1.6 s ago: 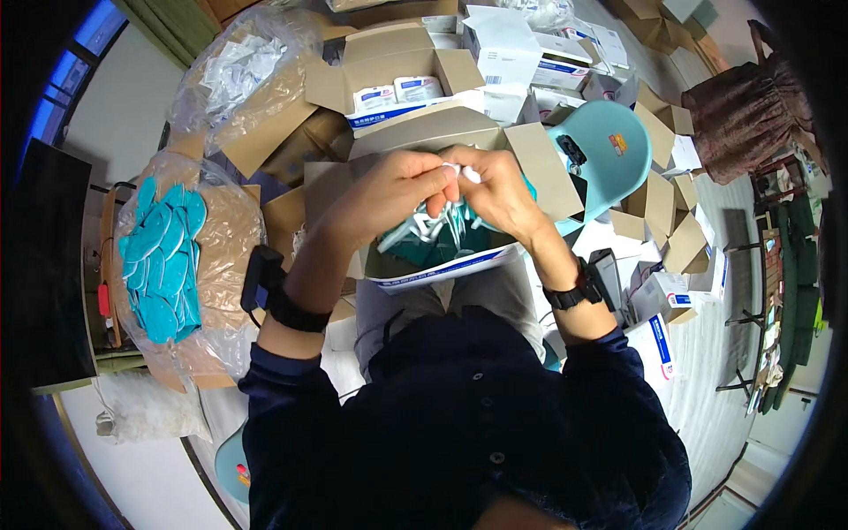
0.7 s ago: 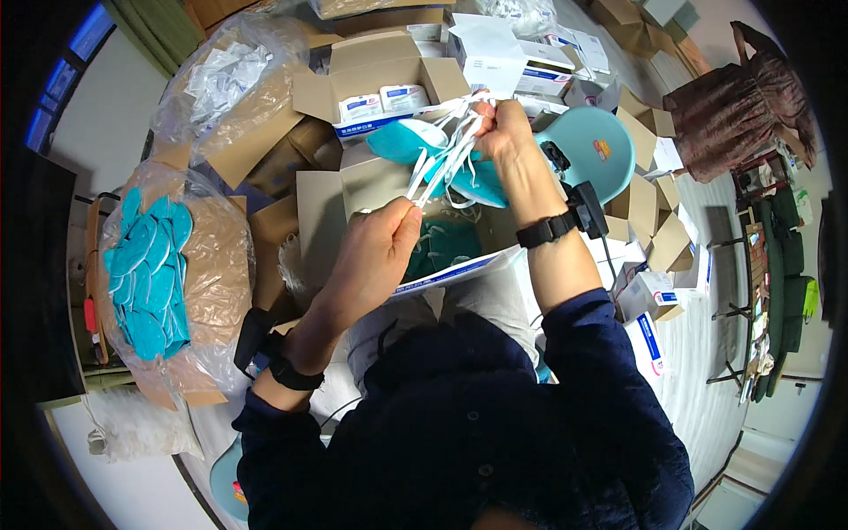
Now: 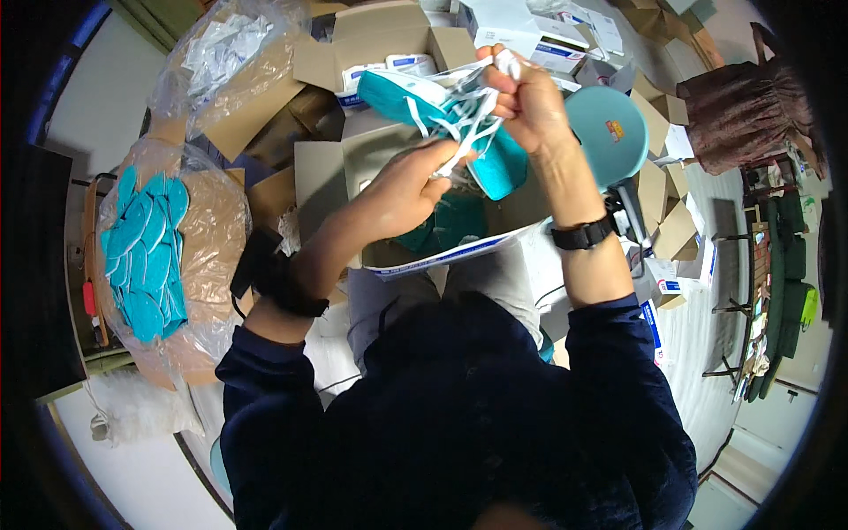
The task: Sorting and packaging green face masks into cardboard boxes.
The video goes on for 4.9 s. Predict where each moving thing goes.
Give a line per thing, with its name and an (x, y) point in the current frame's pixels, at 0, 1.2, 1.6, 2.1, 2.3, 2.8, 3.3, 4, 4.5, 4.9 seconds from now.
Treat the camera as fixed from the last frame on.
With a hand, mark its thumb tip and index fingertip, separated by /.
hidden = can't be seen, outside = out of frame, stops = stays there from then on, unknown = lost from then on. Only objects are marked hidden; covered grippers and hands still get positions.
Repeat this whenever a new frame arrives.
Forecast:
bunch of teal face masks with white straps: (453, 126) (504, 146) (503, 191) (502, 191) (504, 187) (491, 165) (455, 214) (478, 163) (473, 161) (486, 160)
teal face mask: hidden (414, 168) (449, 137) (450, 132) (453, 131) (424, 187) hidden hidden hidden hidden
left hand: (447, 177)/(461, 151) (378, 150)/(375, 156) (395, 145)/(398, 147) (413, 174)/(413, 171) (395, 185)/(399, 176) (386, 138)/(408, 151) (459, 157)/(460, 175) (479, 157)/(481, 184) (433, 190)/(438, 207) (438, 172)/(457, 158)
right hand: (507, 65)/(481, 54) (552, 102)/(529, 119) (472, 107)/(470, 120) (474, 96)/(468, 109) (474, 101)/(470, 112) (490, 122)/(497, 129) (451, 176)/(441, 160) (513, 103)/(503, 97) (520, 93)/(505, 83) (548, 112)/(537, 108)

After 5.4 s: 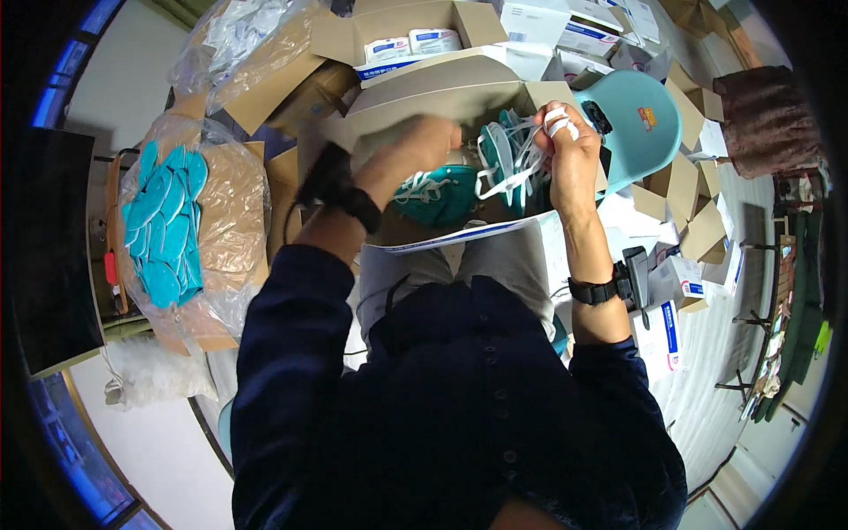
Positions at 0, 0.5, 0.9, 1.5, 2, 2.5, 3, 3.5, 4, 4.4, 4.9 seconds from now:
bunch of teal face masks with white straps: (510, 162) (512, 171) (499, 190) (503, 188) (502, 182) (519, 174) (448, 199) (479, 154) (474, 129) (488, 131) (515, 143)
teal face mask: hidden (445, 175) (464, 146) (484, 113) (470, 105) (474, 108) hidden hidden hidden hidden hidden
left hand: (435, 149)/(445, 144) (427, 145)/(436, 142) (418, 113)/(428, 102) (446, 128)/(437, 127) (393, 170)/(403, 177) (323, 146)/(319, 144) (437, 113)/(441, 152) (477, 135)/(474, 160) (453, 181)/(440, 202) (438, 156)/(443, 160) (439, 186)/(445, 175)
right hand: (550, 112)/(536, 116) (508, 136)/(513, 137) (486, 145)/(495, 147) (520, 106)/(520, 117) (518, 90)/(512, 103) (525, 103)/(527, 111) (448, 157)/(430, 104) (504, 116)/(488, 98) (540, 79)/(531, 65) (559, 69)/(543, 68) (576, 111)/(555, 102)

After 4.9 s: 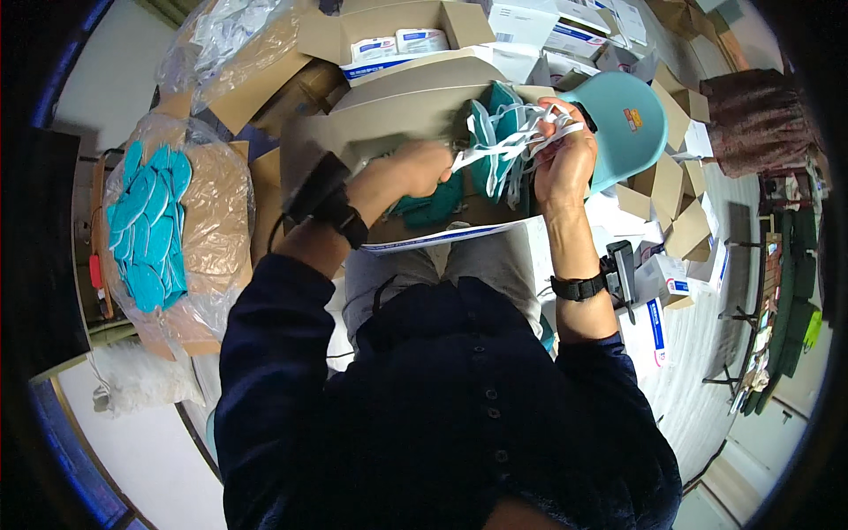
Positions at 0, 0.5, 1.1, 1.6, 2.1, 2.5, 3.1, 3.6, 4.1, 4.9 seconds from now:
bunch of teal face masks with white straps: (504, 143) (499, 158) (473, 167) (475, 165) (488, 156) (484, 160) (460, 182) (477, 124) (489, 120) (489, 140)
teal face mask: hidden (431, 181) (459, 71) (458, 72) (479, 71) (445, 98) (411, 103) hidden hidden hidden
left hand: (425, 186)/(432, 175) (418, 159)/(421, 151) (423, 91)/(402, 67) (429, 125)/(423, 120) (260, 120)/(297, 88) (371, 67)/(417, 91) (461, 144)/(457, 174) (482, 165)/(463, 194) (425, 187)/(414, 211) (428, 123)/(439, 129)
right hand: (564, 111)/(544, 102) (524, 116)/(511, 119) (503, 107)/(497, 122) (507, 95)/(497, 108) (521, 96)/(510, 109) (485, 126)/(502, 85) (486, 129)/(473, 119) (532, 94)/(519, 79) (549, 75)/(542, 62) (579, 116)/(558, 110)

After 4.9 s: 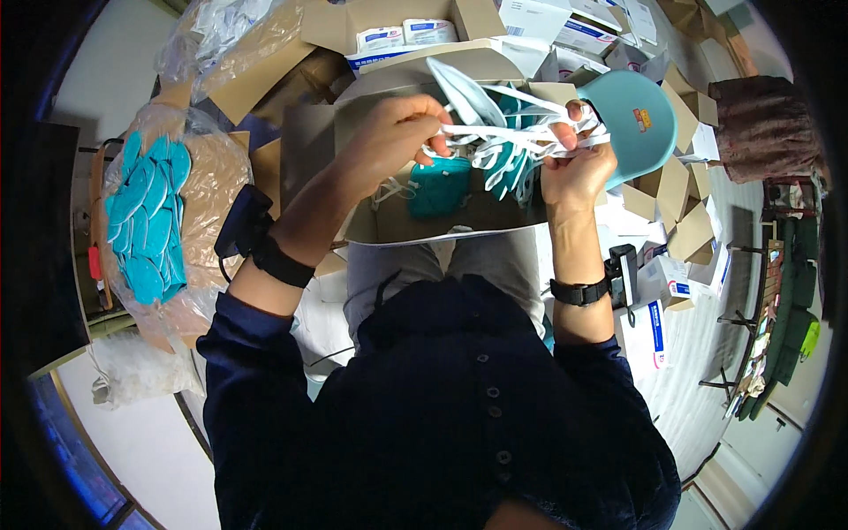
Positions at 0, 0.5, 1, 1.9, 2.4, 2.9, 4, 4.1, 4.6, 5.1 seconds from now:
bunch of teal face masks with white straps: (501, 139) (507, 136) (503, 139) (491, 177) (497, 172) (497, 162) (471, 123) (476, 118) (493, 123) (472, 154)
teal face mask: (439, 188) (442, 197) (448, 176) (471, 97) (472, 94) (404, 117) hidden hidden hidden hidden
left hand: (438, 118)/(449, 125) (454, 172)/(462, 153) (436, 163)/(440, 152) (439, 85)/(423, 53) (441, 143)/(438, 138) (311, 65)/(333, 99) (477, 128)/(471, 148) (482, 139)/(470, 157) (461, 174)/(458, 186) (421, 150)/(400, 135)
right hand: (595, 118)/(574, 112) (601, 138)/(581, 132) (561, 126)/(552, 127) (517, 109)/(528, 142) (518, 98)/(528, 132) (507, 117)/(528, 139) (509, 94)/(497, 86) (524, 90)/(518, 78) (560, 62)/(556, 57) (485, 117)/(474, 113)

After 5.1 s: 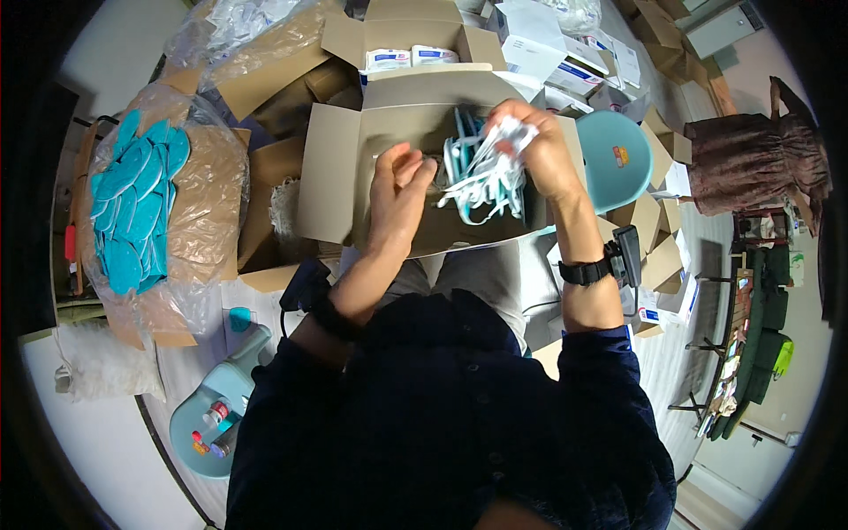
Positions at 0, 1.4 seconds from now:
bunch of teal face masks with white straps: (482, 170) (442, 187)
left hand: (433, 163)/(411, 148) (440, 198)/(401, 164)
right hand: (496, 139)/(488, 133) (521, 136)/(516, 128)

